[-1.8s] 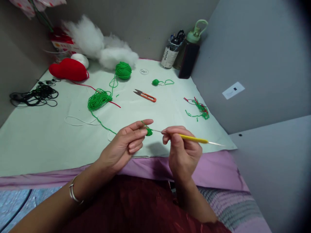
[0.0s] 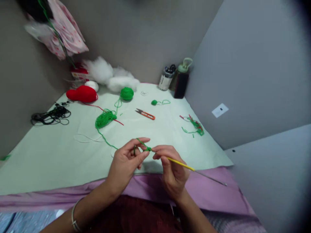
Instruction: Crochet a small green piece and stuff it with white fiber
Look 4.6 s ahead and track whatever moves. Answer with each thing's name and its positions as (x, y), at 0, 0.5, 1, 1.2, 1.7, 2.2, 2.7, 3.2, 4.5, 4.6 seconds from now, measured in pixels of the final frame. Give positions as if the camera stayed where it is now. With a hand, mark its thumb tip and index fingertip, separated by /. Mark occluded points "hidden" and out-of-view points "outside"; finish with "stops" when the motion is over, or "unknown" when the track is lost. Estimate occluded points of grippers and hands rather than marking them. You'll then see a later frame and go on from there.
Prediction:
yellow-handled crochet hook: (180, 164) (158, 147) (156, 144) (156, 144) (155, 143) (155, 143) (156, 143) (156, 144) (168, 157) (170, 159)
small green crochet piece: (148, 150) (135, 150) (134, 150) (133, 150) (133, 150) (132, 151) (133, 151) (134, 150) (138, 150) (136, 153)
left hand: (151, 150)/(150, 141) (138, 151)/(138, 146) (137, 151)/(138, 148) (137, 152)/(138, 148) (137, 152)/(138, 149) (137, 152)/(138, 150) (137, 152)/(137, 149) (137, 152)/(137, 148) (140, 149)/(141, 137) (138, 150)/(139, 136)
right hand: (162, 156)/(154, 157) (147, 145)/(140, 150) (146, 143)/(140, 149) (145, 143)/(140, 149) (145, 143)/(140, 149) (145, 143)/(140, 149) (145, 143)/(141, 148) (145, 144)/(142, 146) unknown

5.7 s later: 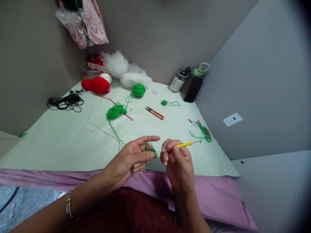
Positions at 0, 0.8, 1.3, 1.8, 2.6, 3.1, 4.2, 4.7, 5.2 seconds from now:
yellow-handled crochet hook: (181, 146) (169, 166) (178, 149) (180, 143) (161, 186) (173, 166) (179, 145) (165, 181) (176, 161)
small green crochet piece: (154, 153) (144, 144) (152, 148) (149, 149) (151, 151) (149, 147) (152, 151) (147, 149) (151, 149)
left hand: (160, 152)/(160, 139) (157, 142)/(154, 129) (156, 146)/(155, 132) (153, 147)/(154, 136) (154, 150)/(153, 134) (156, 147)/(155, 135) (153, 148)/(155, 140) (154, 149)/(153, 135) (156, 147)/(155, 135)
right hand: (172, 144)/(165, 149) (160, 148)/(153, 144) (161, 144)/(156, 144) (169, 142)/(162, 147) (151, 160)/(148, 154) (155, 153)/(149, 148) (169, 144)/(162, 147) (153, 158)/(147, 152) (157, 152)/(151, 147)

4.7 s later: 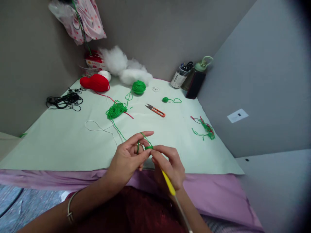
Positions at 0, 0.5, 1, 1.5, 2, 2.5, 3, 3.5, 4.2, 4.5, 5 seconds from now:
yellow-handled crochet hook: (168, 181) (179, 161) (179, 152) (182, 144) (182, 161) (166, 175) (181, 146) (173, 173) (165, 176) (177, 150) (183, 156)
right hand: (154, 158)/(149, 152) (159, 151)/(153, 147) (162, 145)/(156, 145) (170, 143)/(162, 147) (162, 152)/(156, 149) (156, 153)/(150, 148) (168, 144)/(161, 145) (155, 159)/(148, 154) (157, 154)/(150, 149) (164, 145)/(159, 146) (164, 151)/(157, 150)

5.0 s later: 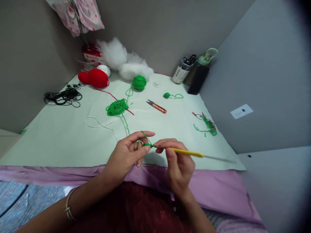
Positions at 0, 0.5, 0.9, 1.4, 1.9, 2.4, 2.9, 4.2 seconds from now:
yellow-handled crochet hook: (186, 152) (182, 147) (189, 153) (184, 142) (189, 158) (177, 163) (182, 141) (187, 148)
right hand: (166, 147)/(158, 146) (168, 143)/(160, 144) (165, 146)/(160, 142) (171, 140)/(163, 143) (165, 149)/(157, 145) (160, 149)/(155, 144) (170, 140)/(162, 142) (168, 144)/(162, 144)

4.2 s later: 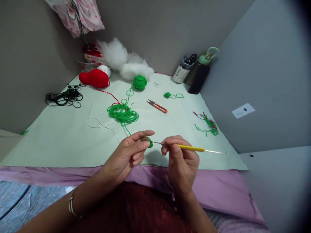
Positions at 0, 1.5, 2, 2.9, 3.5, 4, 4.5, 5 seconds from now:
yellow-handled crochet hook: (189, 148) (174, 165) (183, 148) (186, 154) (180, 154) (180, 147) (182, 157) (180, 149)
right hand: (169, 144)/(163, 144) (158, 150)/(152, 144) (166, 143)/(159, 143) (167, 149)/(158, 147) (163, 146)/(156, 145) (167, 142)/(161, 143) (162, 151)/(154, 148) (166, 144)/(158, 145)

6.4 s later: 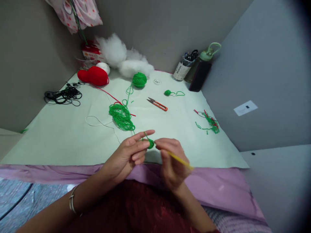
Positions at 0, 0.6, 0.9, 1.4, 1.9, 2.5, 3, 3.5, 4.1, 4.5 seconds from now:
yellow-handled crochet hook: (179, 160) (186, 149) (182, 144) (174, 167) (178, 150) (178, 144) (180, 157) (180, 145) (180, 143) (182, 139)
right hand: (160, 147)/(153, 143) (165, 143)/(158, 140) (164, 139)/(158, 139) (155, 152)/(149, 147) (160, 143)/(154, 141) (164, 139)/(157, 139) (159, 150)/(151, 146) (166, 140)/(158, 141) (165, 140)/(159, 140) (170, 138)/(161, 141)

